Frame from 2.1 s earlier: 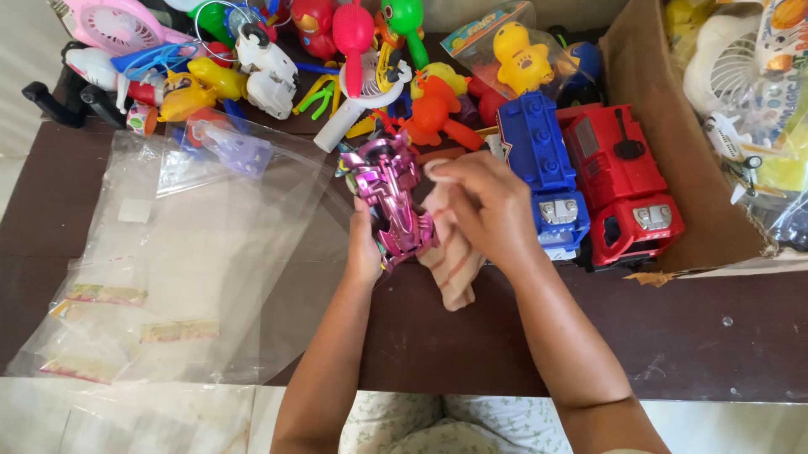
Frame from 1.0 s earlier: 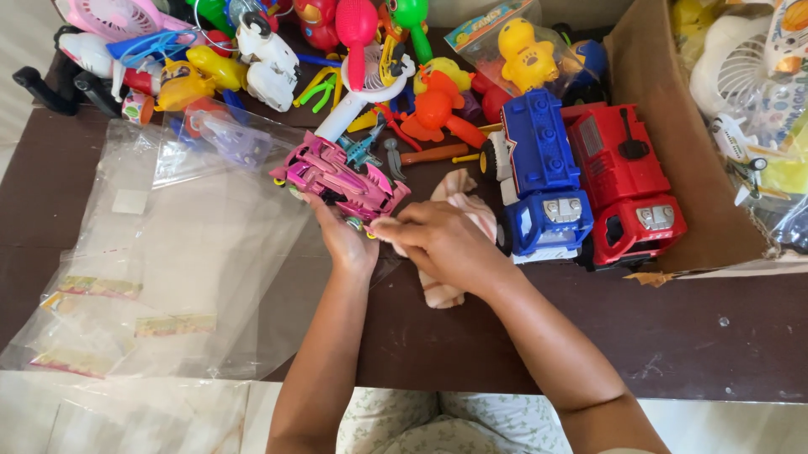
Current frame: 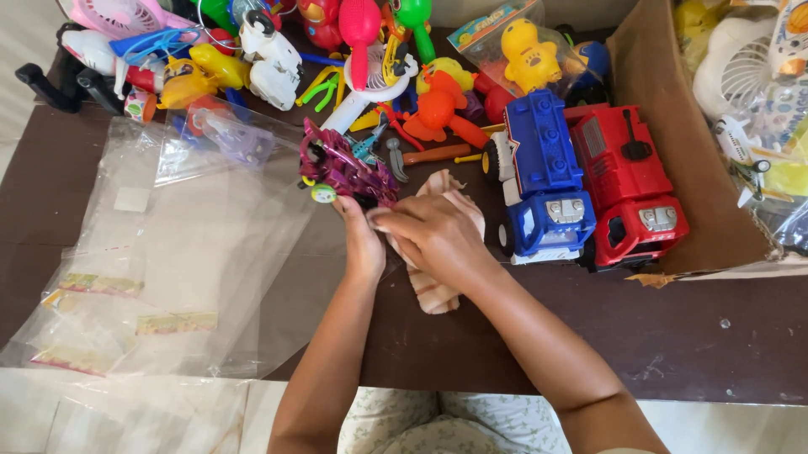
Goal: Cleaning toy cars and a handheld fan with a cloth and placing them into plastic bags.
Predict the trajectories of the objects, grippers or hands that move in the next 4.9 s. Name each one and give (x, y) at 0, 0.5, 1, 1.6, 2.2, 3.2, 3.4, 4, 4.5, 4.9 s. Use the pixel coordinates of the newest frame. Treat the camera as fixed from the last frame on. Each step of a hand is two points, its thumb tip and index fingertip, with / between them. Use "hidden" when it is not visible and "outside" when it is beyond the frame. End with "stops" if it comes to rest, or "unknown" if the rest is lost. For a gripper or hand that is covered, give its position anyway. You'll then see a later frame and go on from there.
metallic pink toy race car: (345, 173) (346, 181) (358, 180) (364, 186) (381, 184) (390, 203) (386, 201) (382, 204) (373, 193) (384, 184)
left hand: (348, 201)/(343, 181) (302, 173)/(355, 166) (316, 181)/(356, 177) (353, 182)/(355, 166) (378, 192)/(350, 163) (369, 177)/(394, 185) (364, 179)/(389, 182) (367, 195)/(388, 187) (343, 177)/(374, 183) (336, 178)/(388, 181)
right hand: (394, 228)/(373, 225) (431, 205)/(415, 190) (413, 223)/(410, 195) (417, 217)/(395, 203) (423, 222)/(417, 214) (411, 222)/(404, 216) (405, 240)/(400, 239) (414, 221)/(405, 218) (408, 246)/(407, 241) (402, 244)/(397, 241)

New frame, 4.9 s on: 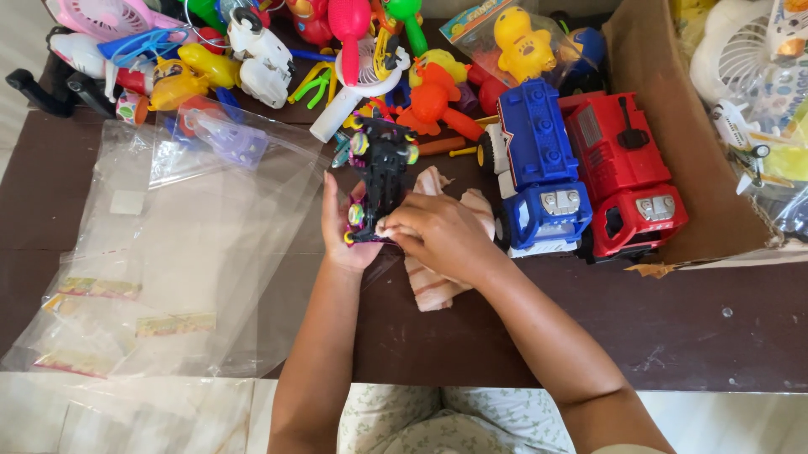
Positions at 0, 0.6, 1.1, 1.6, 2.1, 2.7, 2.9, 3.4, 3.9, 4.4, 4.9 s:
metallic pink toy race car: (379, 180) (384, 187) (376, 181) (359, 177) (362, 178) (339, 174) (345, 174) (375, 183) (379, 186) (378, 187) (389, 195)
beige striped cloth: (443, 250) (441, 253) (442, 251) (437, 250) (438, 250) (442, 250) (441, 250) (437, 252) (439, 250) (438, 242) (440, 233)
left hand: (331, 176)/(382, 177) (367, 194)/(380, 177) (355, 189)/(369, 178) (336, 183)/(360, 164) (332, 186)/(364, 170) (310, 181)/(351, 159) (318, 182)/(357, 163) (352, 194)/(372, 183) (359, 198)/(375, 192) (356, 197)/(371, 195) (366, 205)/(373, 204)
right hand: (397, 240)/(392, 237) (426, 203)/(409, 184) (421, 223)/(394, 208) (430, 220)/(418, 214) (427, 215)/(409, 206) (431, 236)/(404, 228) (423, 231)/(397, 219) (430, 211)/(410, 194) (414, 211)/(412, 202) (423, 186)/(420, 173) (436, 169)/(434, 157)

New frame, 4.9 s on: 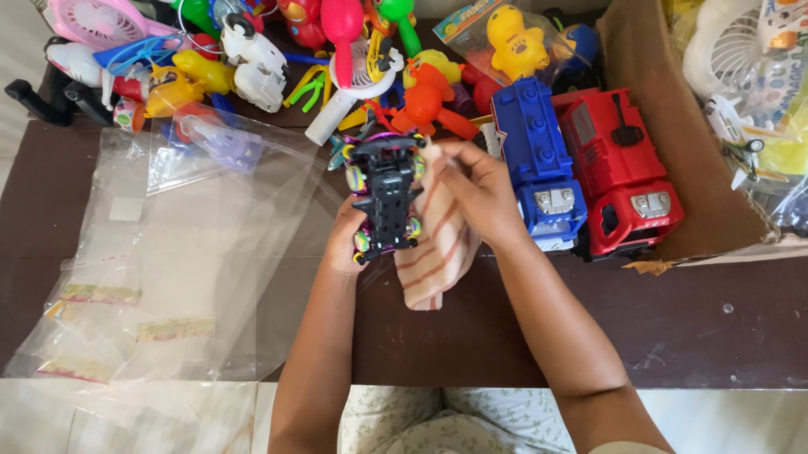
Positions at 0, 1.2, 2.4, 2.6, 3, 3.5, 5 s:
metallic pink toy race car: (385, 195) (398, 194) (392, 185) (389, 180) (397, 181) (410, 181) (383, 189)
left hand: (363, 207)/(369, 205) (403, 215)/(389, 180) (398, 199)/(398, 178) (394, 195)/(395, 173) (400, 198)/(401, 175) (406, 203)/(396, 172) (361, 202)/(372, 194)
right hand: (431, 169)/(429, 157) (441, 176)/(414, 160) (460, 167)/(426, 155) (459, 184)/(437, 182) (461, 172)/(434, 168) (461, 166)/(444, 148) (432, 197)/(419, 182)

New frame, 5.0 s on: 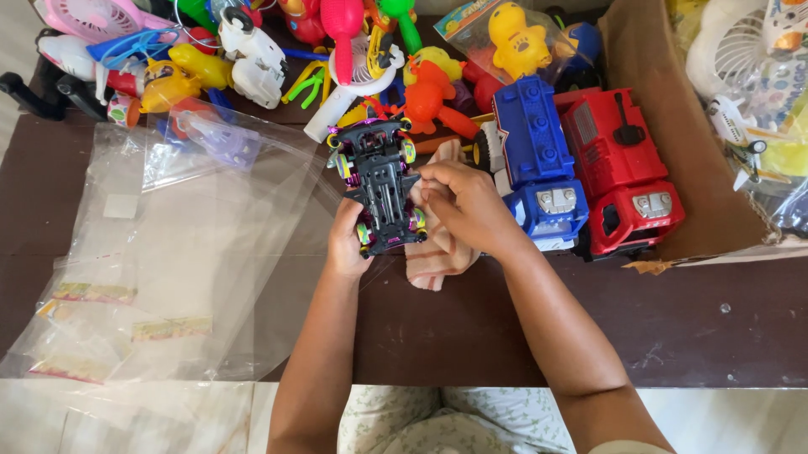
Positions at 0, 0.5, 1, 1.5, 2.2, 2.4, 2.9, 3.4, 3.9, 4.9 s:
metallic pink toy race car: (380, 187) (382, 188) (388, 188) (380, 184) (375, 170) (371, 174) (364, 166) (408, 143) (418, 136) (373, 173)
clear plastic bag: (314, 233) (314, 233) (314, 233) (314, 233) (314, 233) (314, 233) (314, 233) (318, 226) (320, 230) (303, 255)
left hand: (358, 200)/(369, 191) (371, 200)/(374, 181) (374, 200)/(378, 184) (372, 195)/(373, 171) (387, 191)/(363, 158) (365, 185)/(361, 159) (382, 187)/(354, 164) (386, 197)/(332, 162) (386, 211)/(364, 172) (367, 182)/(380, 172)
right hand: (430, 195)/(418, 181) (434, 192)/(429, 171) (433, 194)/(430, 176) (444, 196)/(439, 184) (440, 191)/(433, 183) (445, 211)/(436, 193) (389, 219)/(379, 170) (422, 187)/(437, 150) (420, 182)/(444, 145) (404, 203)/(405, 168)

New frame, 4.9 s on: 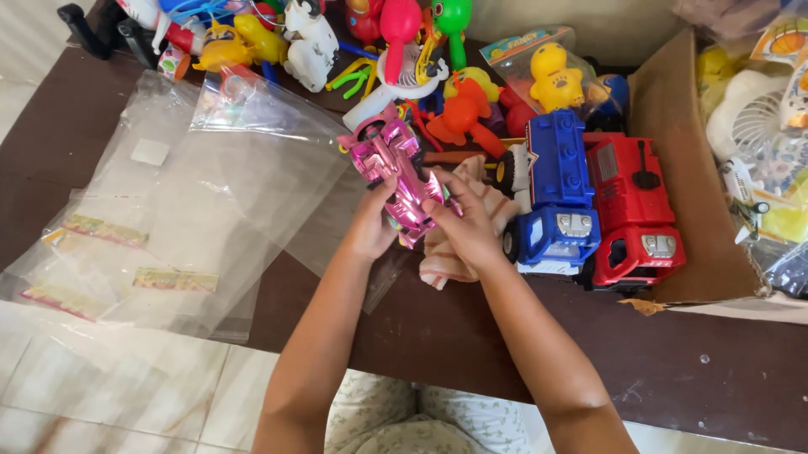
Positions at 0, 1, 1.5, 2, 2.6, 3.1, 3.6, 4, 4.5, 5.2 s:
metallic pink toy race car: (398, 173) (382, 178) (398, 195) (394, 183) (397, 185) (430, 226) (481, 192) (479, 193) (457, 226) (457, 214)
beige striped cloth: (465, 224) (425, 186) (452, 177) (428, 183) (435, 182) (465, 160) stops
left hand: (390, 179)/(402, 174) (355, 180)/(389, 173) (367, 178)/(392, 169) (369, 181)/(400, 208) (376, 188)/(409, 211) (409, 211)/(425, 235) (404, 237)/(394, 214) (395, 258)/(404, 227) (397, 234)/(388, 231) (405, 261)/(404, 227)
right hand: (422, 206)/(429, 175) (419, 223)/(417, 215) (451, 201)/(451, 196) (406, 234)/(406, 232) (417, 227)/(413, 222) (441, 218)/(461, 162) (477, 204)/(504, 176) (477, 207)/(506, 180) (464, 246)/(471, 212) (462, 232)/(473, 204)

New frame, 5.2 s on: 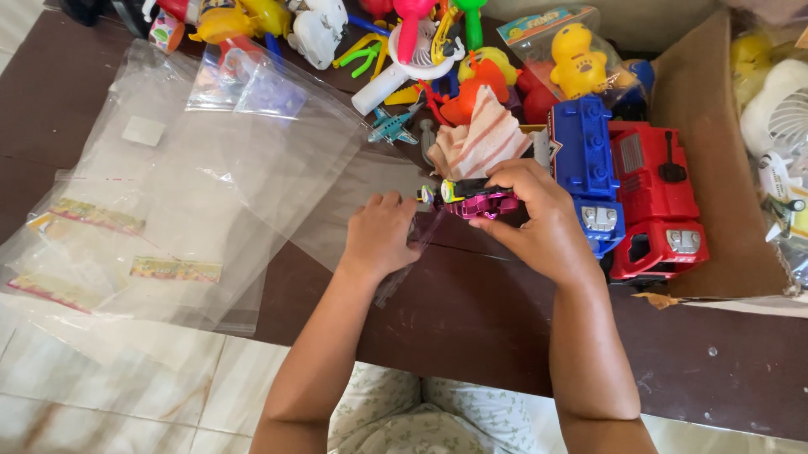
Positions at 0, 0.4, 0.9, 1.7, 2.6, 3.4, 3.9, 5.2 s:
metallic pink toy race car: (470, 199) (471, 201) (464, 205) (398, 206) (406, 189) (388, 167) (381, 173) (404, 144)
clear plastic bag: (343, 207) (346, 207) (338, 201) (335, 151) (337, 145) (323, 119) (318, 124) (399, 75)
left hand: (410, 247)/(409, 212) (402, 234)/(402, 217) (394, 214)/(389, 211) (391, 181)/(392, 176) (307, 203)/(312, 202) (346, 159)/(294, 147) (343, 155)/(321, 135) (384, 178)/(370, 141)
right hand: (474, 218)/(488, 189) (476, 219)/(489, 190) (471, 224)/(482, 197) (402, 240)/(397, 239) (415, 216)/(422, 214) (403, 219)/(413, 194) (389, 226)/(408, 201) (418, 199)/(440, 174)

